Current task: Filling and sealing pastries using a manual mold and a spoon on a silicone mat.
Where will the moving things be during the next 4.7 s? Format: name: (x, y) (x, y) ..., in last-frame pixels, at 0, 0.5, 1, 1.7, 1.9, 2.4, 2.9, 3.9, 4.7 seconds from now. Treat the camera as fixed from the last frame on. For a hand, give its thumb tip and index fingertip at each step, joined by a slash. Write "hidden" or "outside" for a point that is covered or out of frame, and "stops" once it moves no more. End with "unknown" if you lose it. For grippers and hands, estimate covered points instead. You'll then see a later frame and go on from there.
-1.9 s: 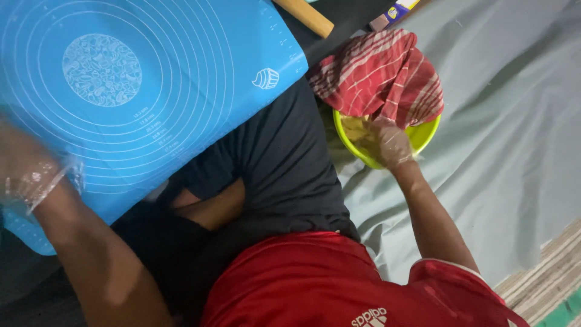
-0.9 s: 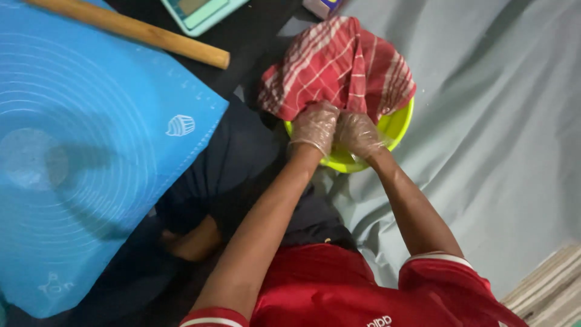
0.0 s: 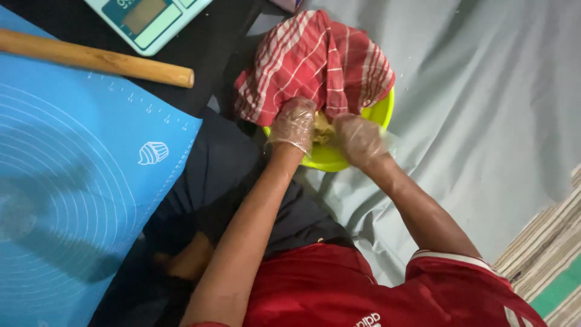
small piece of yellow dough: (345, 122) (338, 122) (331, 122) hidden hidden hidden hidden hidden hidden
left hand: (302, 114)/(309, 114) (302, 115)/(309, 113) (310, 132)/(312, 127) (298, 164)/(299, 159) (295, 171)/(300, 160) (300, 163)/(306, 154) (293, 170)/(296, 166) (299, 168)/(304, 161) (251, 147)/(262, 152)
right hand: (332, 132)/(341, 129) (333, 132)/(336, 131) (323, 121)/(318, 117) (294, 88)/(283, 86) (228, 69)/(232, 57) (187, 43)/(177, 2) (160, 46)/(154, 11) (83, 80)/(82, 71) (174, 27)/outside

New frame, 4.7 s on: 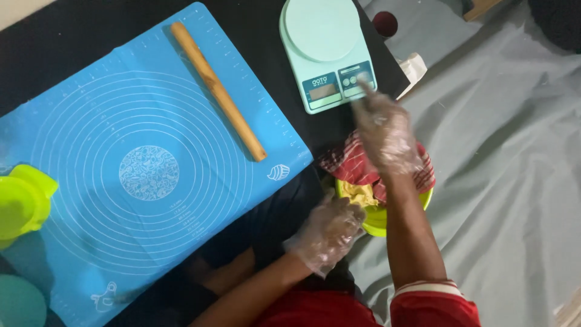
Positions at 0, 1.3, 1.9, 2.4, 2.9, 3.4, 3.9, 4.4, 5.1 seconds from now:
wooden rolling pin: (219, 92) (230, 79) (231, 76) (231, 74) (229, 77) (233, 76) (240, 86) stops
small piece of yellow dough: hidden hidden (324, 37) (324, 37) (324, 37) (324, 37) (324, 94) (294, 239) (282, 238)
left hand: (335, 191)/(347, 197) (257, 103)/(260, 68) (256, 99)/(263, 68) (257, 97)/(265, 67) (258, 96)/(267, 69) (266, 79)/(263, 66) (299, 149)/(292, 122) (298, 236)/(299, 227) (292, 238)/(296, 229)
right hand: (354, 104)/(355, 84) (328, 29)/outside (409, 112)/(414, 103) (408, 140)/(415, 130) (394, 135)/(401, 122) (337, 52)/(351, 19) (311, 96)/(321, 94) (365, 203)/(368, 199) (363, 185)/(374, 182)

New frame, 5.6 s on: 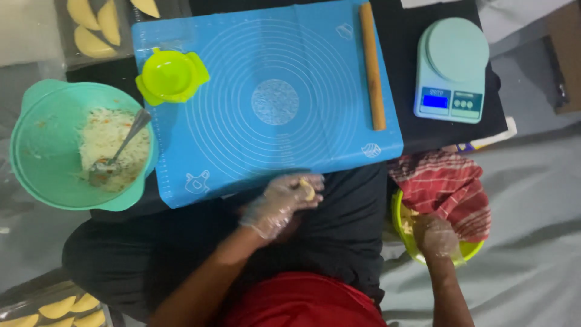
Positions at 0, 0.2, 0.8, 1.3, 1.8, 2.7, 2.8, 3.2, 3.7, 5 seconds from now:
small piece of yellow dough: (307, 189) (285, 143) (269, 123) (268, 123) (270, 126) (284, 130) (286, 129) (283, 123) (277, 125) (278, 133)
left hand: (313, 186)/(317, 177) (290, 144)/(295, 132) (279, 124)/(278, 114) (277, 129)/(276, 113) (278, 122)/(276, 118) (286, 135)/(284, 117) (287, 135)/(287, 122) (278, 121)/(278, 114) (278, 122)/(274, 116) (280, 131)/(277, 130)
right hand: (414, 217)/(424, 225) (426, 226)/(428, 225) (270, 133)/(277, 129) (284, 126)/(288, 104) (285, 136)/(284, 135) (280, 129)/(282, 125) (280, 129)/(281, 126) (269, 131)/(282, 119) (280, 124)/(279, 109) (273, 132)/(275, 124)

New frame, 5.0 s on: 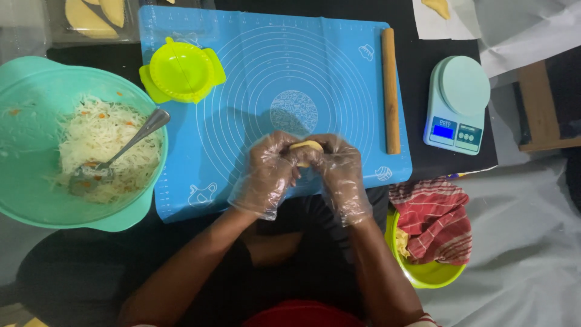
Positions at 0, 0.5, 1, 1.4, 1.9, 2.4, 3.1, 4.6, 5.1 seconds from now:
small piece of yellow dough: (306, 149) (305, 139) (310, 144) (313, 150) (301, 141) (312, 148) (306, 149) (301, 137) (294, 140)
left hand: (306, 146)/(302, 144) (304, 141)/(295, 136) (307, 142)/(305, 142) (304, 147)/(306, 147) (309, 137)/(307, 140) (315, 145)/(310, 138) (315, 146)/(304, 143) (308, 139)/(291, 126) (287, 130)/(288, 138)
right hand: (300, 147)/(302, 138) (296, 147)/(306, 134) (299, 146)/(307, 141) (323, 139)/(304, 137) (293, 166)/(299, 136) (303, 148)/(307, 142) (307, 142)/(308, 144) (291, 138)/(300, 129) (317, 151)/(319, 117)

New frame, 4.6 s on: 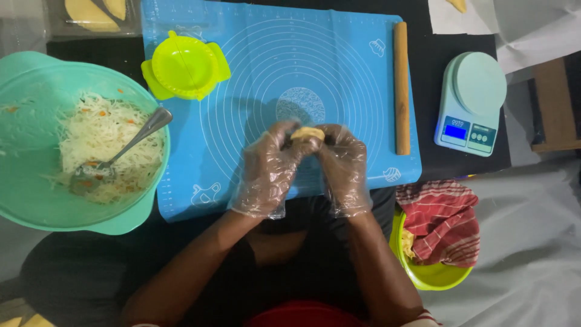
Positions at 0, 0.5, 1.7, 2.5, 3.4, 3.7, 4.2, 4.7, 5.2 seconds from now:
small piece of yellow dough: (308, 135) (301, 139) (310, 148) (312, 162) (306, 146) (312, 153) (320, 163) (317, 166) (331, 185)
left hand: (316, 138)/(298, 124) (293, 128)/(295, 136) (305, 142)/(303, 148) (313, 143)/(306, 152) (320, 152)/(309, 141) (321, 153)/(316, 144) (322, 160)/(315, 147) (314, 162)/(313, 150) (323, 168)/(315, 152)
right hand: (298, 136)/(307, 126) (325, 151)/(328, 115) (293, 153)/(299, 145) (319, 137)/(306, 154) (314, 143)/(317, 141) (312, 128)/(314, 144) (323, 113)/(315, 123) (326, 117)/(317, 121) (330, 207)/(338, 165)

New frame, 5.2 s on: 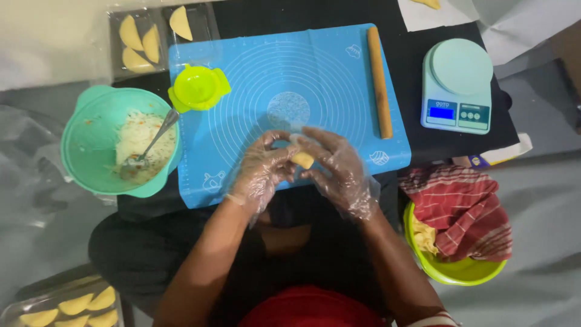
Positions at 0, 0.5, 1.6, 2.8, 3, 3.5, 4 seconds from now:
small piece of yellow dough: (302, 159) (327, 175) (316, 190) (312, 155) (312, 149) (302, 146) (297, 136)
left hand: (295, 146)/(292, 137) (321, 172)/(314, 168) (326, 176)/(311, 169) (318, 146)/(310, 145) (306, 143)/(303, 139) (295, 141)/(292, 136) (299, 134)/(292, 123)
right hand: (299, 174)/(300, 138) (340, 168)/(333, 173) (320, 181)/(324, 188) (307, 142)/(308, 139) (320, 134)/(316, 136) (303, 119)/(303, 124) (299, 125)/(306, 129)

